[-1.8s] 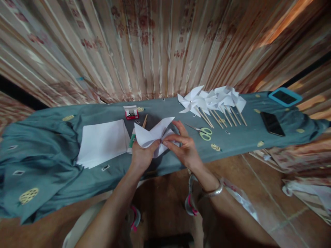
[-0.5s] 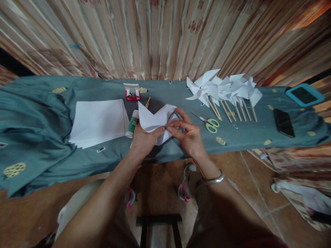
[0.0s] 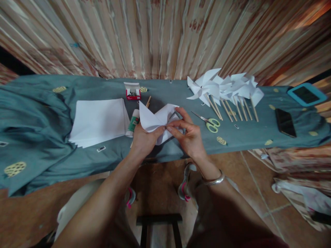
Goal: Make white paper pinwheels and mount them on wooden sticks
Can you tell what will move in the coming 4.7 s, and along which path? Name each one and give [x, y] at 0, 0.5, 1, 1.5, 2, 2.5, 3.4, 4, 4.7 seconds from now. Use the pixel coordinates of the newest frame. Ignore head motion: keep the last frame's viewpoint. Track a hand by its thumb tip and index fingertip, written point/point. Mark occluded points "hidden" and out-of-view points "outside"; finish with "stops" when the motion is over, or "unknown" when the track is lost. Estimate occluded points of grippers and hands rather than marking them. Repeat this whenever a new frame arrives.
white paper pinwheel: [160, 124] [161, 124] [161, 123] [162, 124] [162, 125] [161, 127] [165, 131] stops
left hand: [164, 126]/[158, 121] [165, 126]/[158, 119] [164, 126]/[158, 122] [164, 127]/[156, 122] [164, 128]/[158, 125] [166, 131]/[158, 125] [170, 134]/[159, 126] [168, 132]/[159, 127] [167, 132]/[159, 128]
right hand: [168, 128]/[167, 128] [168, 128]/[166, 129] [166, 127]/[177, 109] [166, 129]/[179, 108] [166, 131]/[177, 108] [166, 130]/[177, 110] [170, 134]/[174, 113] [168, 133]/[173, 113] [168, 132]/[172, 114]

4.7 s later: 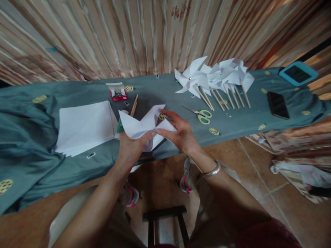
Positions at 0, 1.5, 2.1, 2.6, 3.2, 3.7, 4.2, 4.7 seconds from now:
white paper pinwheel: [151, 127] [150, 128] [148, 128] [148, 128] [149, 130] [151, 131] [153, 129] [172, 117]
left hand: [155, 131]/[147, 127] [152, 131]/[144, 126] [151, 130]/[146, 127] [151, 132]/[145, 127] [153, 132]/[146, 127] [153, 133]/[146, 127] [158, 136]/[154, 128] [134, 117]/[136, 112]
right hand: [155, 131]/[158, 112] [153, 131]/[156, 118] [153, 130]/[156, 119] [153, 131]/[156, 117] [152, 131]/[156, 118] [154, 134]/[157, 117] [157, 131]/[160, 116] [179, 118]/[181, 106]

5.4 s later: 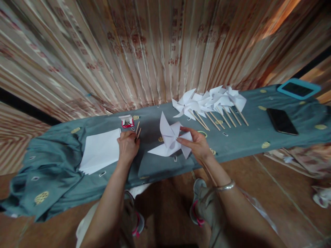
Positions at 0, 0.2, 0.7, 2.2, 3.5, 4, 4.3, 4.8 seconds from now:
white paper pinwheel: [172, 138] [171, 138] [168, 143] [155, 185] [164, 188] [163, 186] [168, 190] [178, 200]
wooden stick: [138, 136] [139, 138] [143, 141] [144, 173] [147, 182] [146, 178] stops
left hand: [138, 139]/[139, 137] [138, 139]/[140, 139] [146, 138]/[145, 136] [156, 162]/[157, 162] [163, 174]/[165, 173] [160, 171]/[163, 169] [161, 173]/[165, 172] [162, 177]/[166, 176]
right hand: [177, 139]/[179, 129] [176, 139]/[179, 129] [173, 146]/[176, 131] [178, 199]/[163, 178] [175, 176]/[162, 174] [183, 179]/[166, 181] [186, 183]/[169, 177] [179, 190]/[172, 185]

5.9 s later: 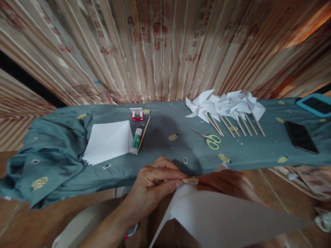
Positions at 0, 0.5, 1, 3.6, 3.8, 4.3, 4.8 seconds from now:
white paper pinwheel: [202, 212] [202, 211] hidden hidden hidden [178, 163] [170, 161]
wooden stick: [164, 181] [165, 182] [166, 185] [186, 177] [185, 177] [170, 183] [158, 188]
left hand: [186, 181]/[193, 180] [186, 181]/[193, 183] [185, 181]/[195, 179] [180, 182]/[192, 179] [179, 178]/[192, 179] [169, 167]/[173, 173] [165, 167]/[166, 169]
right hand: [200, 198]/[194, 192] [205, 199]/[196, 186] unknown

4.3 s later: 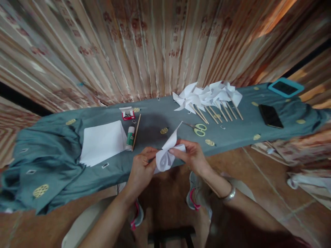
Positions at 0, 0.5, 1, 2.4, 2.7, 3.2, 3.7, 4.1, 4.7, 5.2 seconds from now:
white paper pinwheel: [169, 152] [162, 152] [162, 152] [161, 150] [162, 150] [167, 143] [171, 146] [170, 147] [165, 151] [163, 151]
wooden stick: [163, 169] [154, 175] [146, 181] [147, 180] [149, 179] [150, 163] [146, 165] [146, 167] [148, 164] [149, 165]
left hand: [162, 156]/[166, 161] [159, 157]/[161, 159] [159, 158]/[160, 160] [159, 158]/[161, 156] [166, 156]/[164, 156] [153, 146]/[154, 144] [153, 147]/[152, 144] [153, 146]/[153, 142] [157, 149]/[157, 144] [161, 152]/[161, 149]
right hand: [168, 152]/[169, 149] [165, 151]/[166, 144] [164, 152]/[164, 149] [164, 151]/[165, 147] [165, 149]/[166, 145] [173, 142]/[173, 140] [175, 143]/[174, 141] [174, 145]/[173, 142] [171, 147]/[169, 145] [166, 149]/[167, 145]

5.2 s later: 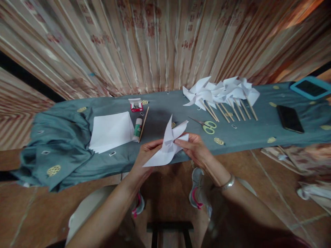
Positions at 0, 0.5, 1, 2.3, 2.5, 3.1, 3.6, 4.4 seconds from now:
white paper pinwheel: [170, 143] [171, 148] [182, 168] [180, 166] [180, 166] [172, 153] [171, 154] [168, 152]
wooden stick: [156, 156] [158, 156] [160, 156] [164, 156] [164, 156] [159, 166] [156, 174] [155, 173]
left hand: [168, 145]/[168, 141] [170, 145]/[170, 142] [171, 153]/[173, 151] [172, 154]/[175, 151] [172, 154]/[175, 152] [173, 151]/[174, 152] [172, 151]/[171, 152] [170, 151]/[168, 154]
right hand: [174, 142]/[174, 139] [176, 146]/[176, 144] [191, 164]/[178, 156] [187, 159]/[178, 153] [188, 160]/[178, 152] [177, 152]/[175, 152] [173, 150]/[173, 149] [171, 150]/[172, 149]

